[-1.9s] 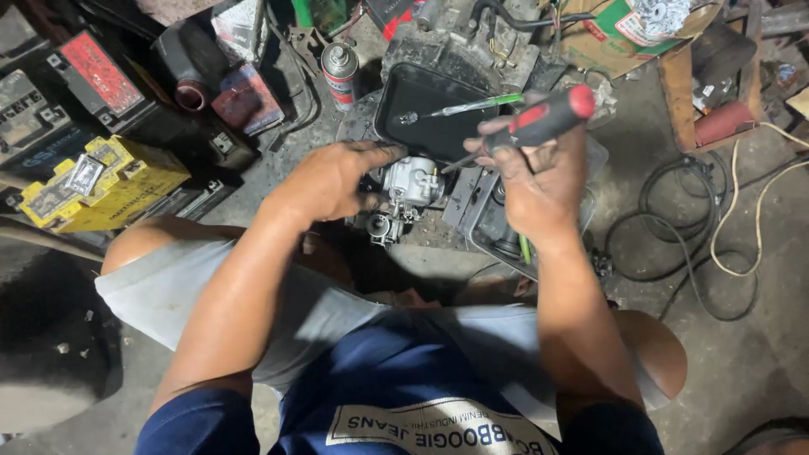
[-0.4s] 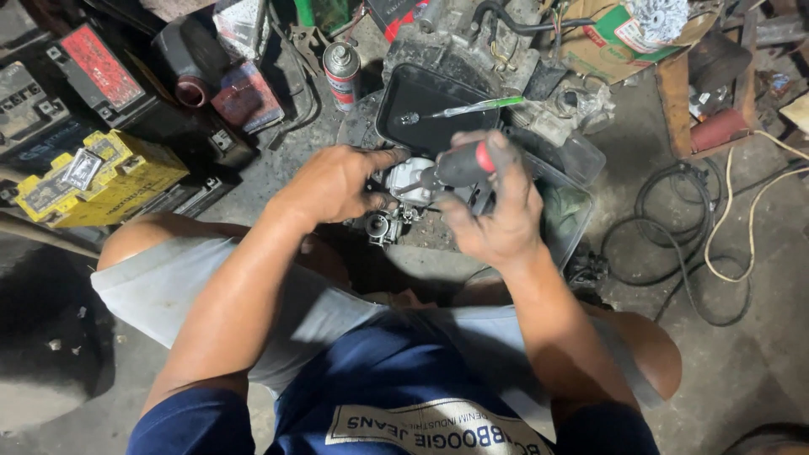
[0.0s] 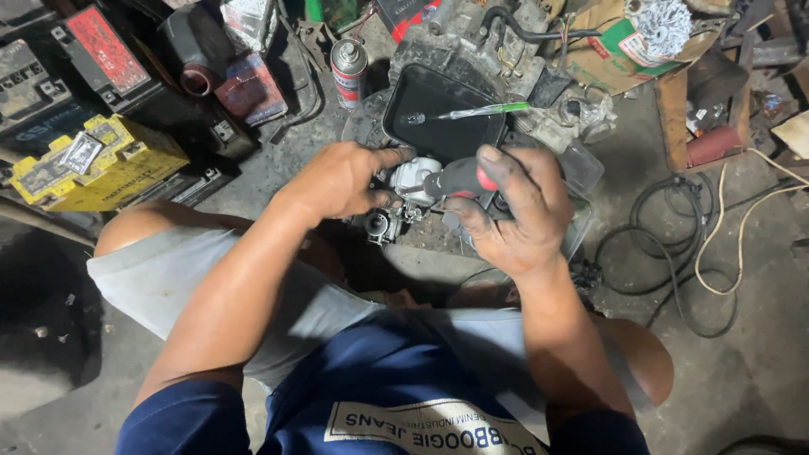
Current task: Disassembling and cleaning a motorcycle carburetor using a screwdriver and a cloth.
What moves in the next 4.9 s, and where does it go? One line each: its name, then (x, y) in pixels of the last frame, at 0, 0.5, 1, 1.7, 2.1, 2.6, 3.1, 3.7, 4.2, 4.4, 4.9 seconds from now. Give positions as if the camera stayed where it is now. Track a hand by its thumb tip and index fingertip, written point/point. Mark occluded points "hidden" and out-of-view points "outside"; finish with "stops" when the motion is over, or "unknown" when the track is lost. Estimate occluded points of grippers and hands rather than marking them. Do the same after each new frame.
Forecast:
black and red screwdriver: (455, 178) (452, 182) (458, 175) (469, 178) (468, 179) (465, 172) (467, 171) stops
right hand: (447, 204)/(484, 149) (451, 199)/(475, 150) (455, 185)/(482, 131) (450, 189)/(495, 135) (449, 191)/(496, 136) (451, 187)/(492, 133) (454, 188)/(492, 131) (450, 185)/(487, 131) (445, 181)/(491, 130) (444, 183)/(488, 132) (450, 181)/(500, 128)

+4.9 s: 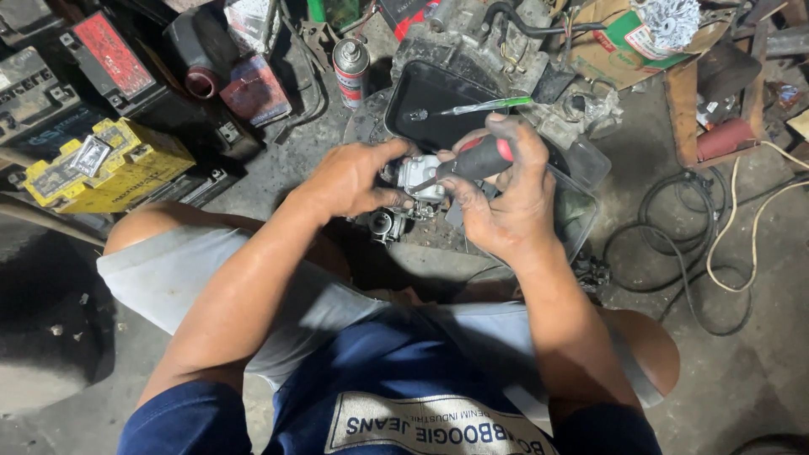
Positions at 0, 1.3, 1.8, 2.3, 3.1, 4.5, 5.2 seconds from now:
black and red screwdriver: (470, 163) (580, 135) (539, 143) (514, 153) (540, 145) (576, 195) (556, 197)
silver carburetor body: (420, 176) (425, 180) (428, 181) (428, 181) (427, 183) (435, 186) (436, 184)
left hand: (393, 201)/(407, 155) (408, 209)/(422, 148) (419, 206)/(423, 155) (421, 209)/(422, 154) (407, 207)/(423, 153) (435, 219)/(446, 153) (427, 208)/(434, 152)
right hand: (450, 178)/(498, 123) (543, 137)/(593, 120) (506, 150)/(541, 127) (483, 169)/(493, 139) (493, 150)/(494, 144) (540, 218)/(591, 213) (546, 204)/(605, 173)

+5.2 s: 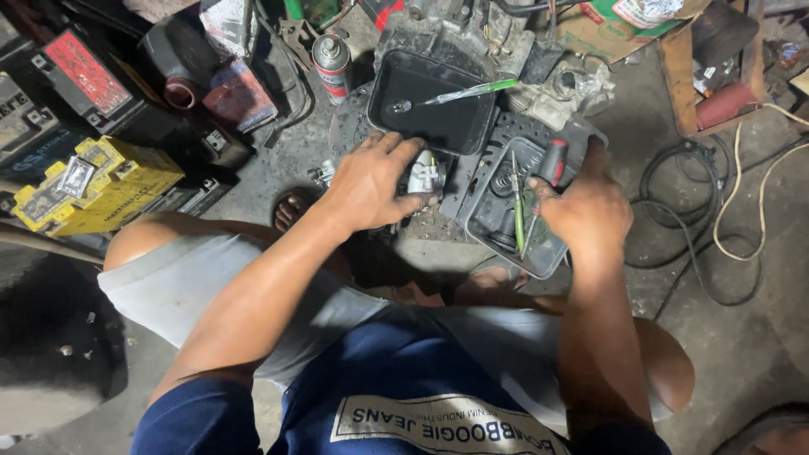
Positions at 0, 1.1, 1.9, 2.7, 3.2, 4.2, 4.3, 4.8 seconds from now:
black and red screwdriver: (547, 177) (523, 160) stops
silver carburetor body: (423, 174) (426, 167) (423, 179) (408, 182) (404, 183) (393, 180) (392, 185) (406, 181)
dark green cloth: (536, 221) (536, 221) (536, 221) (536, 221) (536, 221) (536, 221) (536, 221) (552, 210)
left hand: (417, 200)/(419, 142) (394, 133)/(386, 127) (378, 142)/(388, 160) (365, 156)/(361, 159) (370, 146)/(364, 146) (414, 218)/(394, 134) (391, 230)/(392, 131) (399, 212)/(400, 140)
right hand: (538, 185)/(596, 147) (449, 221)/(467, 161) (422, 211)/(456, 162) (402, 206)/(431, 162) (398, 213)/(422, 160) (462, 199)/(485, 147) (483, 186)/(507, 144) (569, 202)/(579, 188)

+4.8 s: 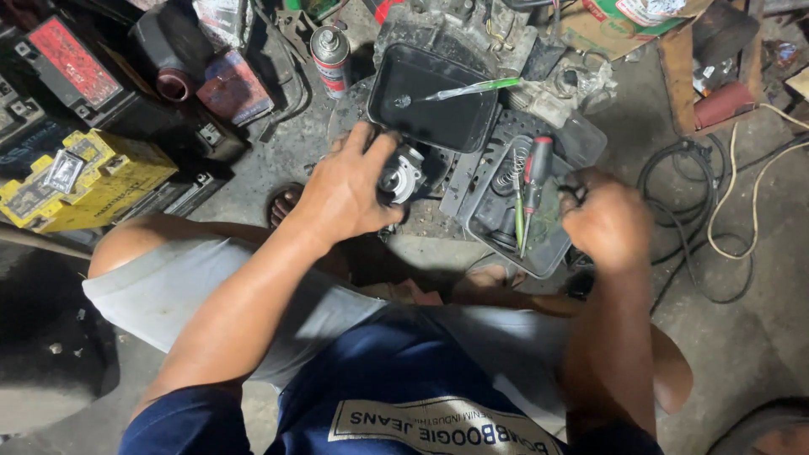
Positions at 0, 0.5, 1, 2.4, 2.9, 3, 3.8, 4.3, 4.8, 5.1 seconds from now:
silver carburetor body: (402, 178) (408, 178) (409, 184) (410, 196) (409, 192) (407, 190) (407, 191) (405, 193) (412, 194) (412, 191)
dark green cloth: (551, 212) (564, 199) (612, 164) (512, 203) (509, 209) (500, 206) (511, 208) (519, 208) (516, 206) (532, 203)
left hand: (395, 210)/(396, 136) (375, 208)/(404, 143) (383, 212)/(403, 148) (389, 219)/(398, 158) (391, 220)/(397, 157) (391, 219)/(394, 155) (387, 218)/(395, 156) (388, 219)/(401, 155) stops
right hand: (565, 201)/(575, 188) (579, 197)/(603, 181) (644, 160)/(659, 144) (441, 203)/(433, 190) (436, 224)/(434, 218) (423, 209)/(418, 201) (428, 217)/(408, 218) (427, 204)/(422, 185) (439, 223)/(413, 222) (449, 211)/(437, 192)

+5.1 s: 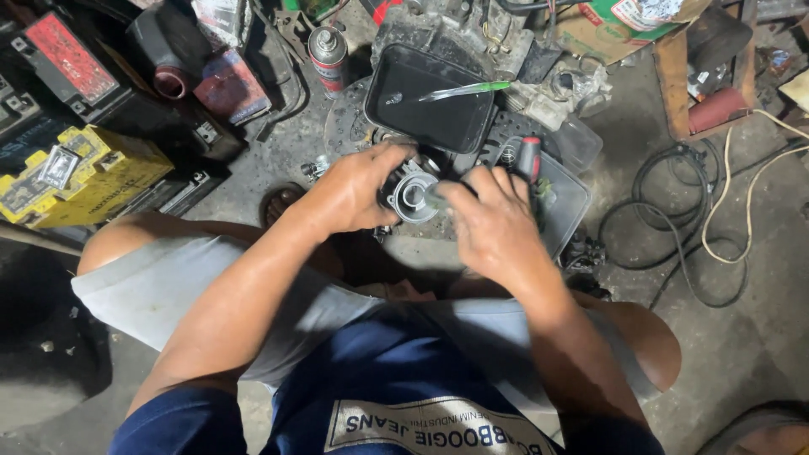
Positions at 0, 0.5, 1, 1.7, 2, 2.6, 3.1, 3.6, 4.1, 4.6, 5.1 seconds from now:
silver carburetor body: (413, 192) (419, 200) (422, 196) (424, 195) (419, 194) (422, 203) (419, 208) (423, 204) (418, 206) (423, 203) (421, 200)
dark green cloth: (537, 206) (537, 205) (516, 216) (523, 213) (455, 200) (447, 177) (438, 181) (462, 169) (441, 174) (460, 184) (463, 195)
right hand: (451, 213)/(439, 194) (461, 217)/(442, 201) (430, 226)/(422, 209) (439, 223)/(445, 212) (448, 214)/(445, 194) (449, 182)/(450, 167) (427, 185)/(435, 171) (459, 166)/(455, 160) (436, 173)/(439, 161) (452, 182)/(446, 177) (460, 196)/(456, 193)

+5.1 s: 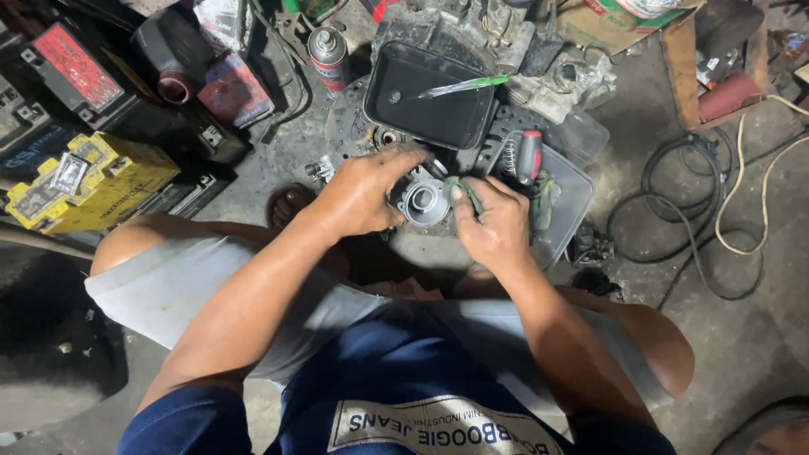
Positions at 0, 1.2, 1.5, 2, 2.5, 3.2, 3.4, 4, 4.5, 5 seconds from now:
black and red screwdriver: (528, 159) (528, 159) (528, 159) (553, 170) (575, 176) (531, 154) stops
silver carburetor body: (422, 197) (423, 194) (424, 195) (413, 181) (410, 176) (415, 181) stops
dark green cloth: (463, 191) (566, 224) (551, 232) (538, 246) stops
black diaphragm slide with coil spring: (508, 155) (508, 155) (508, 155) (508, 155) (508, 155) (508, 155) (508, 155) (507, 169) (509, 183) (517, 185)
left hand: (400, 222)/(424, 154) (396, 223)/(422, 150) (396, 222)/(422, 150) (397, 209)/(408, 147) (398, 203)/(398, 142) (398, 211)/(405, 144) (397, 210)/(404, 146) (399, 209)/(405, 144) (397, 209)/(405, 142) (395, 212)/(415, 142)
right hand: (460, 192)/(457, 189) (577, 201)/(589, 188) (554, 205)/(554, 194) (539, 194)/(566, 177) (545, 194)/(611, 146) (495, 195)/(504, 182) (493, 196)/(505, 181) (503, 198)/(509, 194) (503, 222)/(511, 210) (521, 212)/(524, 202)

